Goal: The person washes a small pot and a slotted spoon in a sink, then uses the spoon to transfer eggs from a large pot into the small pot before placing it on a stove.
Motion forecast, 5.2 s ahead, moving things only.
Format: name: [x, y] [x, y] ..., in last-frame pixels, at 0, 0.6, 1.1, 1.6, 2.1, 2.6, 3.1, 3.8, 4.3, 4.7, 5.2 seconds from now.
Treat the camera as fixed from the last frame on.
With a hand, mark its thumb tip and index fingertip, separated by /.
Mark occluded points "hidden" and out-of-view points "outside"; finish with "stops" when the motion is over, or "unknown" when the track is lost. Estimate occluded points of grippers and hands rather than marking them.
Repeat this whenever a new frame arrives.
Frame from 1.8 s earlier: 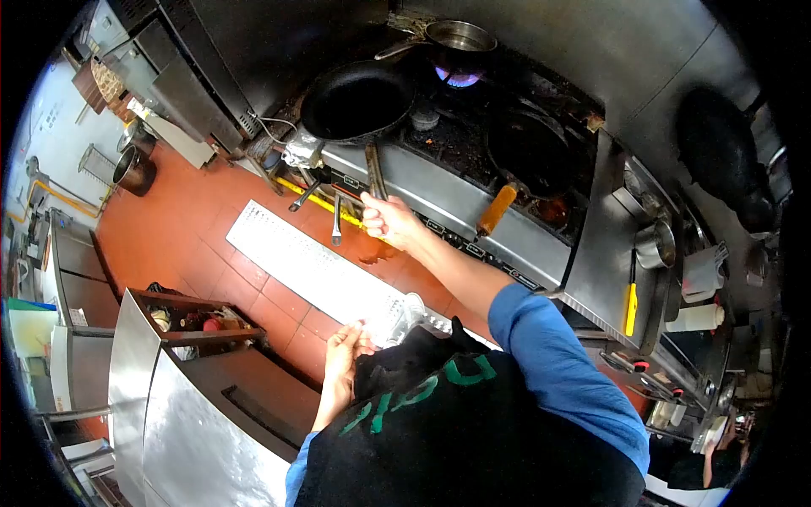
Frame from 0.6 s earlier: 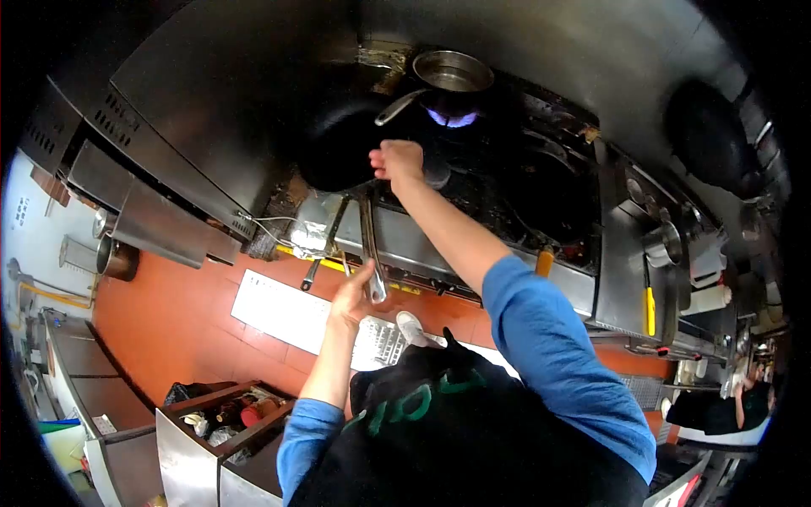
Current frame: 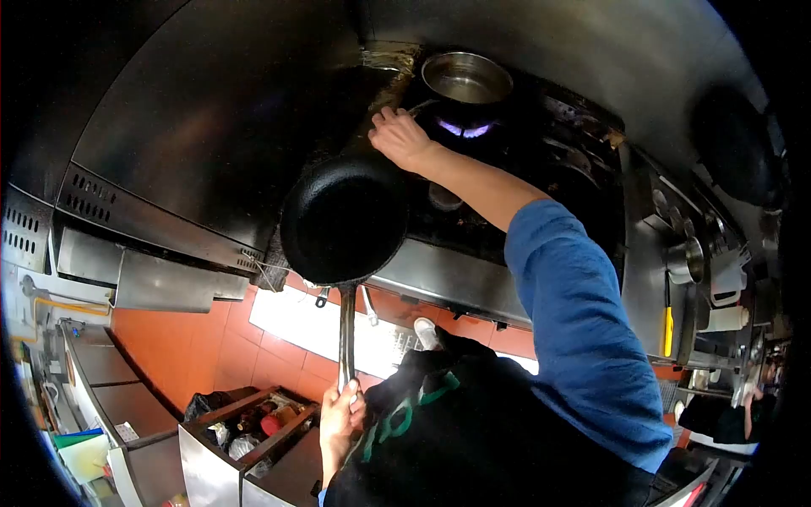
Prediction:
black frying pan with steel handle: [345, 222] [344, 223] [345, 222] [346, 222] [424, 234] [661, 235] [644, 175] hidden hidden hidden hidden
left hand: [354, 381]/[355, 390] [347, 388]/[346, 395] [344, 390]/[341, 395] [330, 386]/[326, 393] [343, 408]/[340, 408] [590, 385]/[590, 374] [486, 419]/[488, 420] [491, 450]/[484, 448] [566, 457]/[555, 456] stops
right hand: [389, 140]/[384, 132] [351, 134]/[351, 133] [350, 101]/[350, 103] [408, 124]/[408, 95] [460, 439]/[457, 424] [592, 360]/[587, 348] [645, 248]/[637, 252] [600, 421]/[600, 412] [606, 338]/[606, 339] [585, 275]/[590, 273] [584, 260]/[582, 257]

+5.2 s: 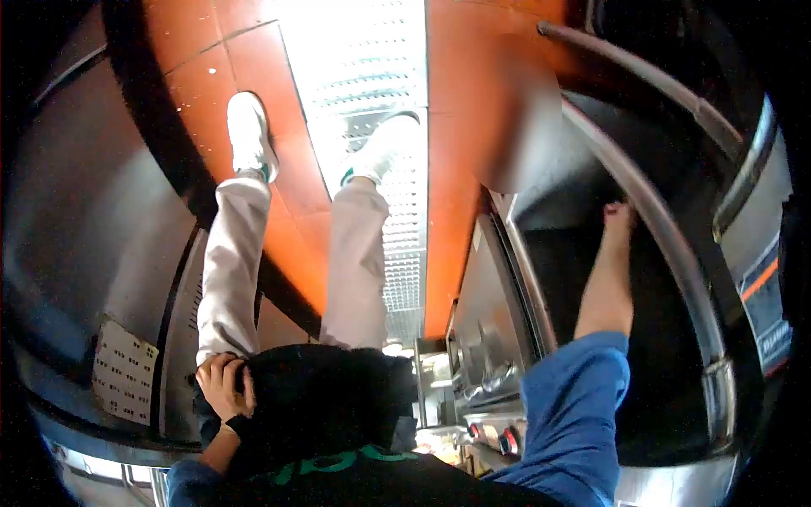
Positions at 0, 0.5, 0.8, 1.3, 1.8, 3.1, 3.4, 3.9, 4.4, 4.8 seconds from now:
small stained steel pot: hidden [584, 188] [504, 168] hidden hidden hidden hidden hidden hidden hidden
steel slotted spoon: hidden [544, 214] [465, 250] hidden hidden hidden hidden hidden hidden hidden
left hand: [241, 368]/[237, 360] [216, 360]/[212, 356] [198, 340]/[190, 338] unknown
right hand: [624, 197]/[626, 193] [529, 201]/[527, 221] [422, 224]/[417, 244] unknown

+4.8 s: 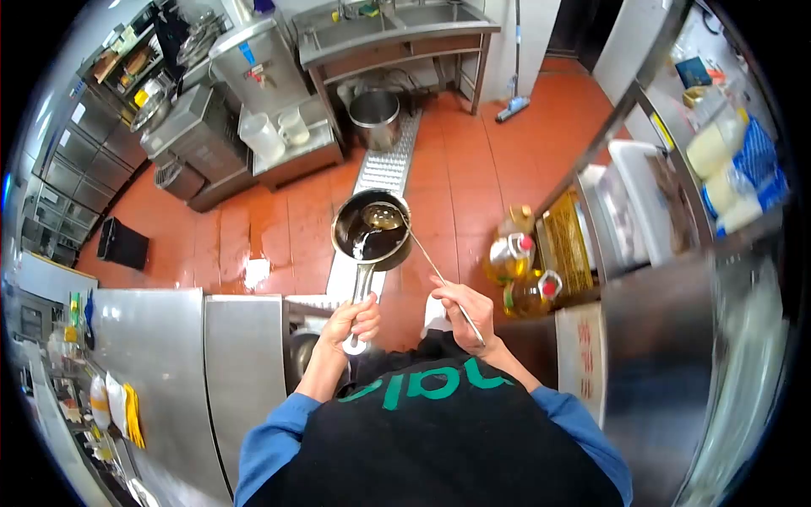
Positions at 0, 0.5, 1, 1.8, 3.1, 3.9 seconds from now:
small stained steel pot: [371, 228] [338, 52] [331, 11] [337, 32] [337, 15] [345, 8]
steel slotted spoon: [424, 257] [405, 19] outside outside [353, 6] [354, 2]
left hand: [369, 294]/[367, 304] [333, 81]/[337, 81] [333, 25]/[328, 28] [343, 45]/[336, 47] [358, 14]/[358, 17] [357, 10]/[359, 12]
right hand: [447, 296]/[438, 292] [446, 35]/[435, 35] [450, 3]/[443, 4] outside [352, 16]/[361, 20] [366, 4]/[361, 8]

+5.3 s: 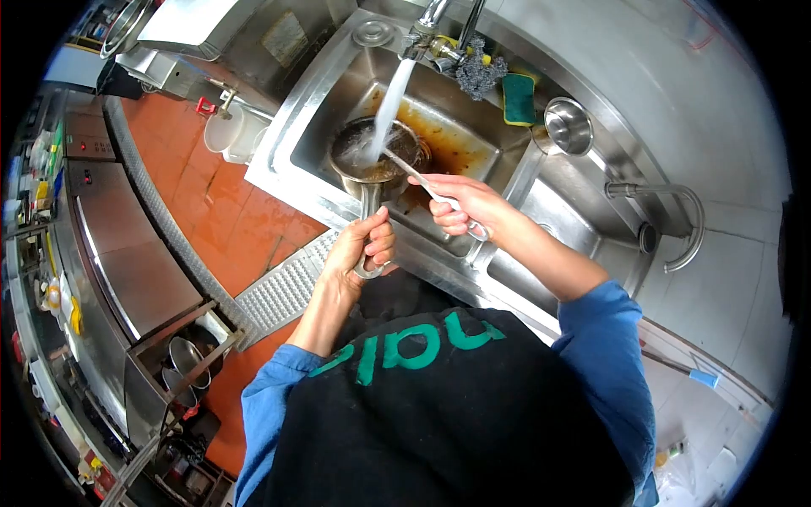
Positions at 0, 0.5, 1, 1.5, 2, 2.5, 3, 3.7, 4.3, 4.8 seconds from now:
small stained steel pot: [376, 157] [391, 160] [336, 115] [301, 89] [364, 157] [406, 161] [398, 146] [415, 145] stops
steel slotted spoon: [411, 172] [479, 165] [550, 229] [539, 233] stops
green and yellow sponge: [518, 99] [518, 99] [518, 99] [522, 87] [572, 121] [480, 139] [436, 146] [377, 159] [403, 140] [422, 127]
left hand: [384, 207]/[372, 234] [402, 211]/[389, 233] [348, 196]/[338, 195] [316, 177]/[318, 183] [357, 228]/[366, 233] [407, 222]/[403, 234] [398, 223]/[383, 228] [402, 217]/[388, 229] [404, 225]/[387, 234] [394, 217]/[379, 227]
right hand: [432, 184]/[411, 181] [505, 197]/[490, 182] [555, 278]/[561, 258] [517, 108]/[530, 95] [575, 126]/[579, 114] [485, 136]/[475, 118] [424, 162]/[426, 157] [381, 142]/[359, 135] [420, 171]/[416, 167] [451, 131]/[436, 128]

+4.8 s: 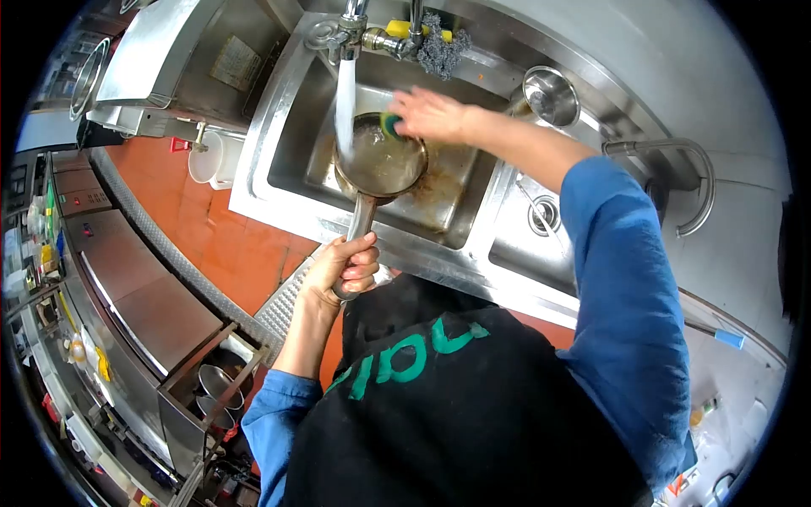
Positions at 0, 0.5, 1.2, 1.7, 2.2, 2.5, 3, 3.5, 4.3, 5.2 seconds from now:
small stained steel pot: [380, 157] [383, 160] [345, 141] [365, 158] [369, 152] [285, 133] [238, 145] [304, 195] [293, 213] [314, 204]
green and yellow sponge: [392, 124] [373, 109] [392, 180] [463, 166] [474, 173] [489, 143] [482, 85] [483, 81] [485, 75] [485, 75]
steel wool scourer: [441, 51] [441, 51] [441, 51] [441, 51] [441, 51] [441, 51] [441, 51] [450, 54] [347, 165] [355, 177]
left hand: [370, 234]/[356, 248] [387, 239]/[373, 249] [364, 211]/[355, 222] [361, 231]/[361, 245] [381, 227]/[373, 242] [315, 222]/[310, 232] [280, 236]/[281, 250] [319, 281]/[331, 294] [312, 272]/[323, 292] [324, 259]/[337, 284]
right hand: [420, 125]/[404, 124] [381, 125]/[386, 119] [395, 157]/[399, 176] [482, 150]/[474, 165] [477, 160]/[482, 164] [484, 156]/[493, 138] [480, 94]/[484, 66] [446, 74]/[444, 42] [330, 173]/[336, 144] [364, 188]/[339, 149]

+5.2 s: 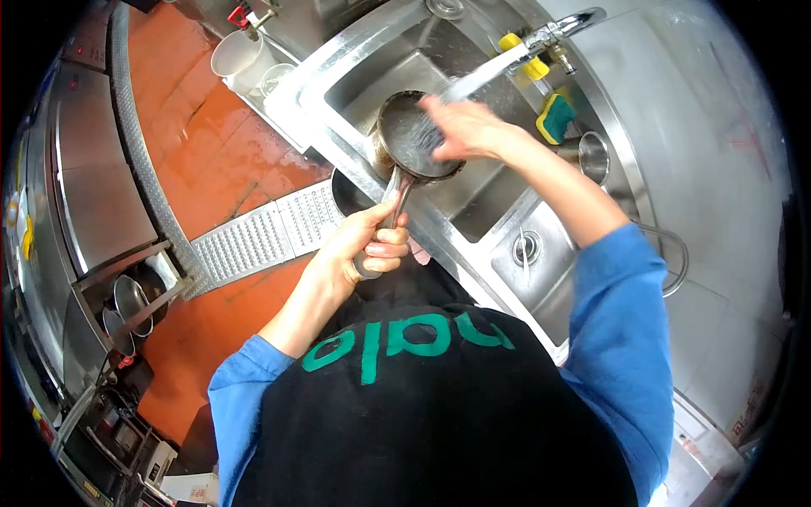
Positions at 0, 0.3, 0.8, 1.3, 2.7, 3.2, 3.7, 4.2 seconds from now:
small stained steel pot: [417, 137] [415, 138] [418, 122] [438, 122] [444, 130] [446, 131] [445, 132] [450, 139]
steel wool scourer: [430, 137] [415, 155] [432, 151] [434, 162] [423, 127] [448, 117] [441, 130] hidden
left hand: [393, 193]/[398, 223] [397, 199]/[405, 227] [413, 199]/[404, 220] [429, 189]/[415, 209] [407, 186]/[411, 203] [417, 179]/[420, 198] [423, 185]/[420, 199] [435, 200]/[421, 206]
right hand: [440, 150]/[431, 106] [426, 176]/[404, 152] [417, 157]/[415, 156] [424, 166]/[422, 166] [415, 130]/[423, 120] [444, 110]/[443, 91] [440, 121]/[443, 103] [422, 128]/[413, 118]

